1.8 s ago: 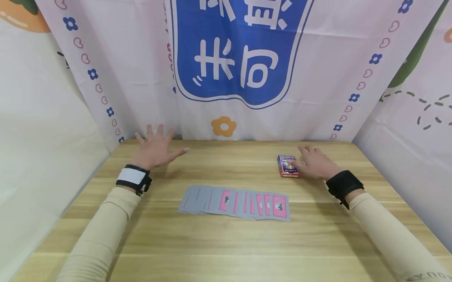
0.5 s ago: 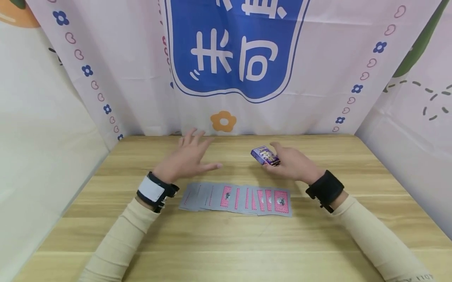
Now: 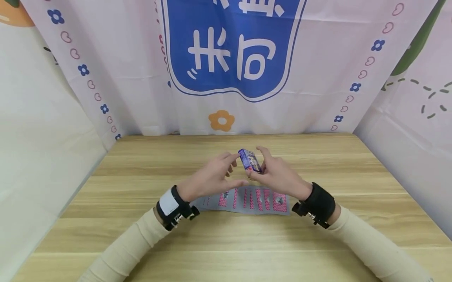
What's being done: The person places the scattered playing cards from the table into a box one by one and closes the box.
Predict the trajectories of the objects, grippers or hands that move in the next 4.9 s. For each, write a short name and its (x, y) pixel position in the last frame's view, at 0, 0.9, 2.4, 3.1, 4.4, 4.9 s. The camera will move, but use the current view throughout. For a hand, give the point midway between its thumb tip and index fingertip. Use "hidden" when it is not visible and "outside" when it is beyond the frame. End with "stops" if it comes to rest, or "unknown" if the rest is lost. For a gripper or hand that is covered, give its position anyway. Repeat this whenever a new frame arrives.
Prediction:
purple playing card box: (251, 162) (247, 177) (256, 170) (258, 174) (285, 149) (285, 151)
left hand: (238, 170) (237, 169) (234, 176) (239, 169) (258, 180) (273, 196)
right hand: (245, 160) (237, 176) (238, 168) (241, 167) (266, 149) (265, 150)

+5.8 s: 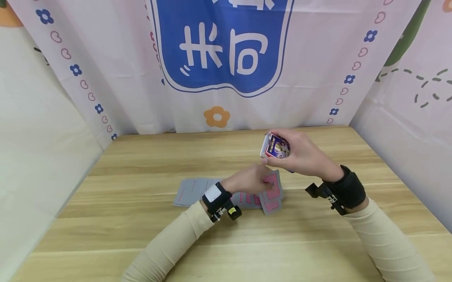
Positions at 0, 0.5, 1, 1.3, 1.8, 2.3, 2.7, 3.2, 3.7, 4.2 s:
purple playing card box: (277, 146) (276, 149) (284, 146) (282, 147) (280, 149) (283, 147) (278, 151) (279, 150) (279, 155) (285, 178)
pink-backed playing card: (272, 186) (269, 172) (250, 138) (250, 139) (251, 140) (261, 142) (266, 148) hidden hidden hidden
pink-backed playing card: (270, 203) (270, 203) (270, 203) (270, 203) (270, 203) (270, 203) (270, 203) (270, 203) (270, 203) (255, 193)
left hand: (261, 186) (263, 165) (248, 135) (248, 135) (249, 137) (244, 136) (258, 151) (258, 164) (257, 188) (253, 194)
right hand: (258, 149) (258, 151) (263, 148) (261, 149) (259, 152) (262, 150) (258, 154) (260, 152) (260, 157) (267, 181)

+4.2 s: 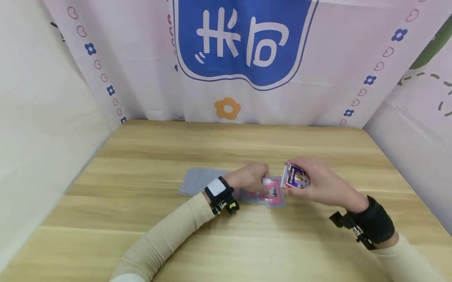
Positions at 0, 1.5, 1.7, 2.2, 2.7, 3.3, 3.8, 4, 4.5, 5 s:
purple playing card box: (297, 177) (293, 190) (291, 192) (295, 186) stops
pink-backed playing card: (273, 192) (271, 181) (277, 186) hidden hidden hidden hidden hidden hidden hidden
pink-backed playing card: (271, 191) (271, 191) (271, 191) (271, 191) (271, 191) (271, 183) (271, 179) (272, 171) (277, 172) (284, 176)
left hand: (261, 190) (264, 179) (271, 186) (271, 178) (266, 174) (256, 180) (256, 178) (256, 173) (266, 172) (268, 167)
right hand: (278, 178) (272, 188) (271, 190) (277, 184) (280, 182) (278, 184) (277, 186) stops

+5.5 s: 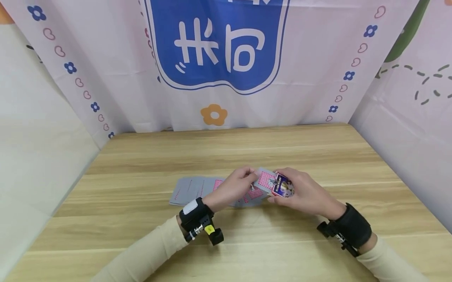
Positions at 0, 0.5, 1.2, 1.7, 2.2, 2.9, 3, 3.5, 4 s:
pink-backed playing card: hidden hidden (253, 187) (255, 186) (254, 186) (254, 186) (255, 185) (259, 177) (260, 177)
left hand: (253, 177) (266, 187) (244, 186) (246, 185) (245, 186) (246, 187) (247, 185) (254, 172) (254, 172)

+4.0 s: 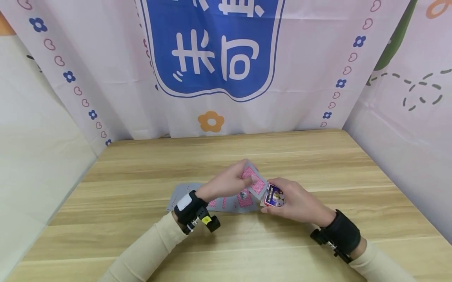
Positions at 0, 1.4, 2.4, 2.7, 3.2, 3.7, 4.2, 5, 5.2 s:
pink-backed playing card: (245, 199) (245, 199) (245, 194) (245, 195) (245, 196) (245, 194) (243, 191) (252, 186) (250, 185)
left hand: (250, 176) (258, 191) (236, 192) (237, 193) (238, 192) (238, 190) (232, 194) (242, 186) (244, 185)

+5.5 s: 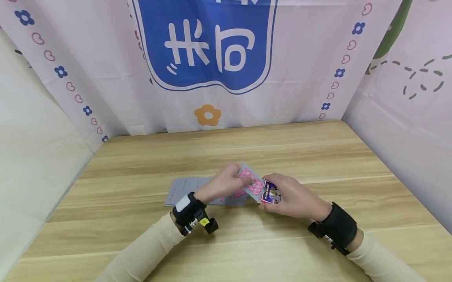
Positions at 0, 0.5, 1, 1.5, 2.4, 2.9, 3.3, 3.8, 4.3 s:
pink-backed playing card: (238, 196) (238, 192) (239, 189) (239, 186) (237, 187) (239, 187) (244, 178) (251, 179) (259, 179)
left hand: (243, 182) (251, 183) (252, 187) (232, 185) (231, 186) (234, 185) (243, 174) (248, 170) (258, 174)
right hand: (253, 194) (257, 192) (258, 187) (258, 187) (256, 190) stops

